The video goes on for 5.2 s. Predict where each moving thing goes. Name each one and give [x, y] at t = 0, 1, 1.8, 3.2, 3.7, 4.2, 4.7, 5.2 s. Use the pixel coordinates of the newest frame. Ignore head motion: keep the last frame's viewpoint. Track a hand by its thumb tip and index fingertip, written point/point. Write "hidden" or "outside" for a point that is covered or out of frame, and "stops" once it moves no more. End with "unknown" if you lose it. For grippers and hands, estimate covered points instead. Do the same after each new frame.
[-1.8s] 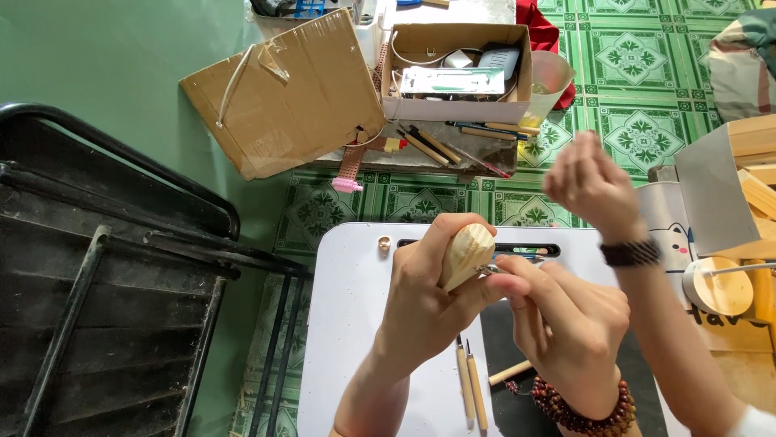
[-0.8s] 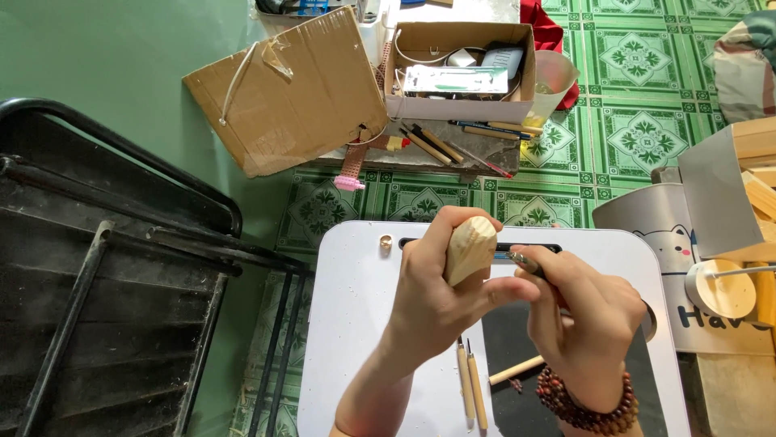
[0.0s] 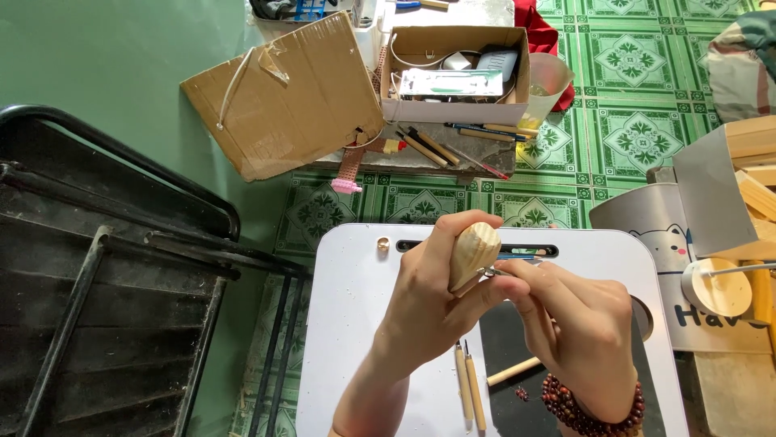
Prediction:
pale carved wooden block: [473, 255] [464, 257] [476, 256] [471, 251] [466, 247] [467, 240] [467, 247] [461, 251]
dark-handled carving knife: [500, 273] [501, 262] [499, 277] [487, 262] [490, 251] [500, 252] [503, 259] [505, 258]
left hand: [516, 284]/[495, 232] [513, 280]/[485, 247] [518, 291]/[494, 232] [514, 263]/[491, 236] [512, 253]/[492, 238] [503, 258]/[490, 227] [500, 268]/[485, 223] [494, 267]/[483, 237]
right hand: [508, 284]/[503, 269] [511, 276]/[504, 265] [514, 287]/[504, 274] [507, 276]/[498, 267] [506, 265]/[503, 253] [515, 264]/[504, 260] [512, 270]/[505, 271] [507, 265]/[505, 255]

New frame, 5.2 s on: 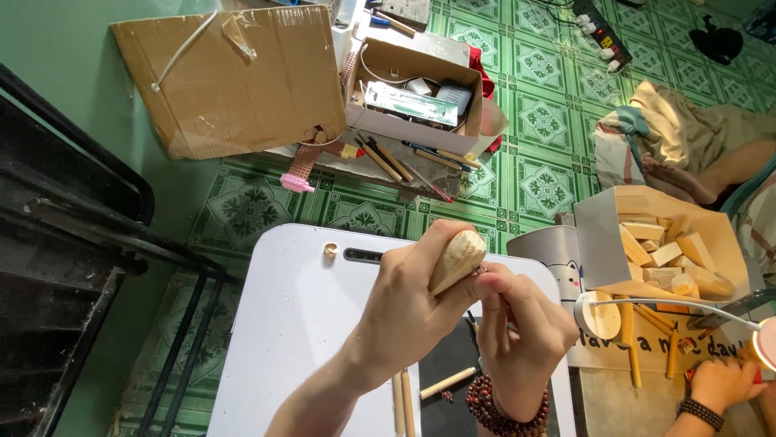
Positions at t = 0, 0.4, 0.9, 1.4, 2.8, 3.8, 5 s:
pale carved wooden block: [457, 261] [460, 258] [461, 257] [457, 259] [453, 298] [478, 286] [469, 275]
dark-handled carving knife: [485, 272] [482, 276] [483, 275] [487, 271] [525, 299] [515, 301] [530, 296]
left hand: [496, 278]/[474, 250] [497, 285]/[478, 240] [499, 282]/[478, 242] [504, 283]/[477, 251] [448, 244]/[503, 286] [477, 267]/[502, 243] [497, 289]/[485, 232]
right hand: [487, 279]/[485, 269] [489, 287]/[477, 277] [492, 284]/[482, 271] [494, 279]/[494, 263] [520, 293]/[507, 280] [514, 301]/[498, 288] [523, 294]/[511, 288]

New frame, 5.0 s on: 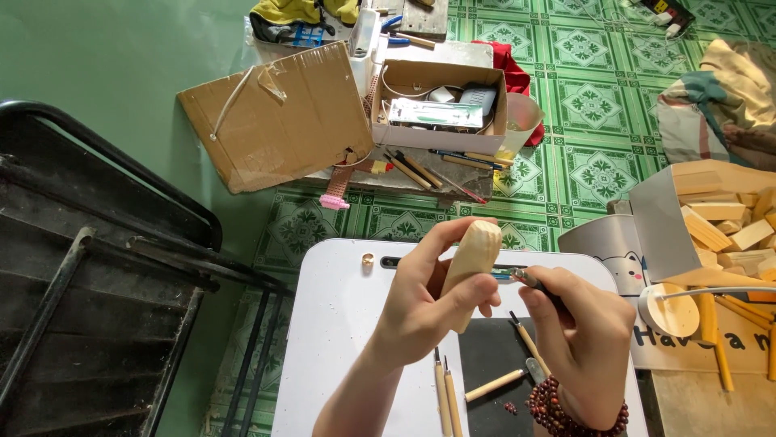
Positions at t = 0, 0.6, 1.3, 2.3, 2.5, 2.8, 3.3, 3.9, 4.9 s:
pale carved wooden block: [470, 271] [478, 262] [475, 266] [461, 267] [462, 265] [460, 263] stops
dark-handled carving knife: [541, 288] [523, 288] [519, 303] [491, 291] [485, 287] [479, 284] [478, 280] [475, 280] [483, 270]
left hand: [493, 281]/[488, 228] [505, 282]/[499, 214] [515, 288]/[500, 245] [509, 302]/[476, 270] [507, 297]/[475, 268] [506, 293]/[474, 267] [509, 289]/[474, 268] [501, 286]/[477, 258] [501, 277]/[466, 276]
right hand: [532, 286]/[523, 281] [522, 289]/[512, 280] [512, 299]/[496, 296] [499, 307]/[479, 288] [499, 303]/[479, 291] [498, 300]/[483, 286] [498, 299]/[483, 287] [497, 301]/[482, 287] [494, 287]/[489, 275]

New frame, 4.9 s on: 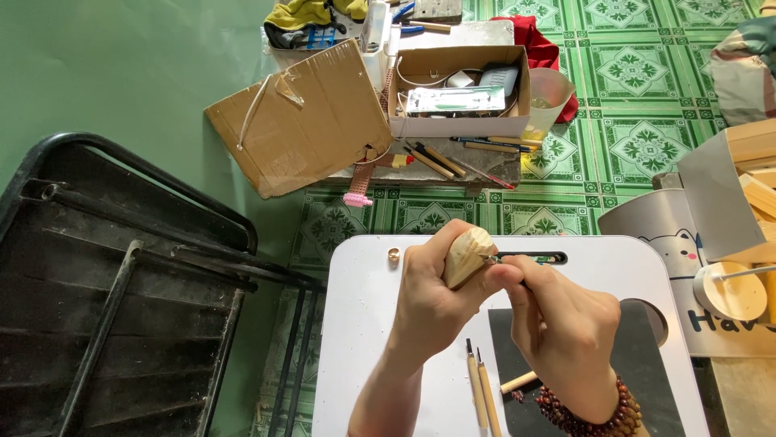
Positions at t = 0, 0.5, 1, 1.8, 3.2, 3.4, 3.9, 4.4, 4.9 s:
dark-handled carving knife: [500, 261] [497, 272] [498, 272] [528, 275] [500, 277] [505, 277] [508, 279] [504, 276] [505, 272]
left hand: [514, 268]/[481, 268] [517, 277]/[494, 246] [520, 279]/[490, 257] [511, 290]/[493, 268] [517, 285]/[488, 264] [520, 287]/[487, 267] [521, 290]/[496, 245] [508, 281]/[488, 258] [512, 278]/[478, 272]
right hand: [511, 279]/[507, 266] [520, 290]/[504, 280] [519, 288]/[506, 277] [528, 281]/[519, 269] [516, 289]/[506, 281] [520, 292]/[507, 280] [524, 298]/[506, 283] [521, 290]/[508, 278] [523, 284]/[507, 278]

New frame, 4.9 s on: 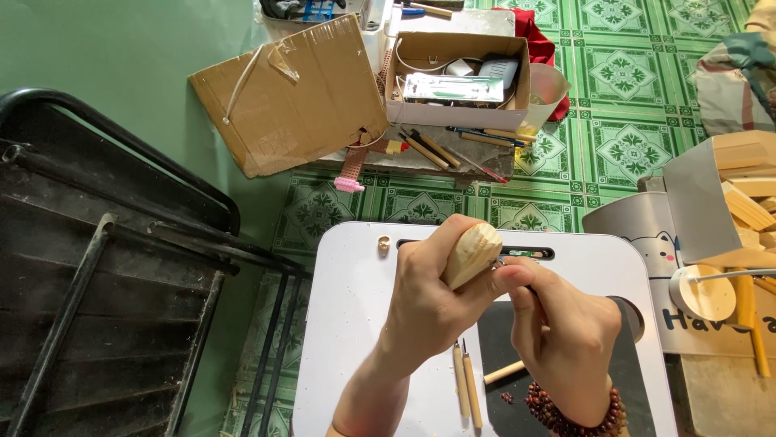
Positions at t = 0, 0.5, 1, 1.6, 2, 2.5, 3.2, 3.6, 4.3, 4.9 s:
pale carved wooden block: [472, 255] [481, 262] [480, 249] [478, 251] [483, 251] [484, 253] [488, 257] [490, 252] [484, 254] [485, 257]
dark-handled carving knife: [506, 266] [546, 275] [504, 269] [500, 271] [500, 274] [502, 270] [504, 281] [501, 273] [503, 271] [500, 278]
left hand: [521, 272]/[483, 264] [461, 244]/[504, 228] [526, 275]/[508, 230] [522, 278]/[504, 235] [522, 283]/[503, 230] [518, 276]/[501, 232] [523, 286]/[503, 228] [519, 279]/[497, 231] [524, 280]/[504, 228] [525, 288]/[494, 240]
right hand: [524, 279]/[508, 272] [537, 274]/[529, 255] [520, 282]/[510, 268] [516, 283]/[507, 270] [519, 285]/[507, 279] [519, 278]/[508, 272] [520, 292]/[507, 285] [521, 284]/[507, 274] [521, 285]/[507, 272] [519, 293]/[506, 283]

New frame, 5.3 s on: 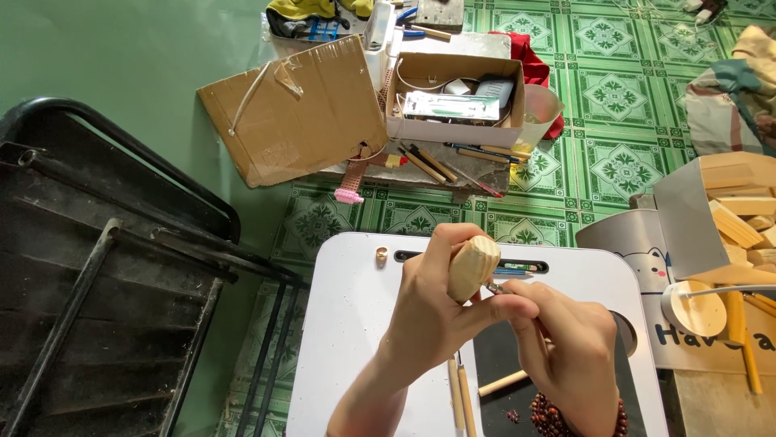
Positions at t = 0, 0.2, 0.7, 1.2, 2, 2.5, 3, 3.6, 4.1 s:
left hand: [525, 315]/[482, 252] [528, 311]/[485, 251] [523, 289]/[480, 263] [516, 293]/[482, 269] [521, 312]/[480, 270] [520, 318]/[485, 267] [518, 308]/[484, 274] [508, 294]/[473, 284] [512, 300]/[484, 263]

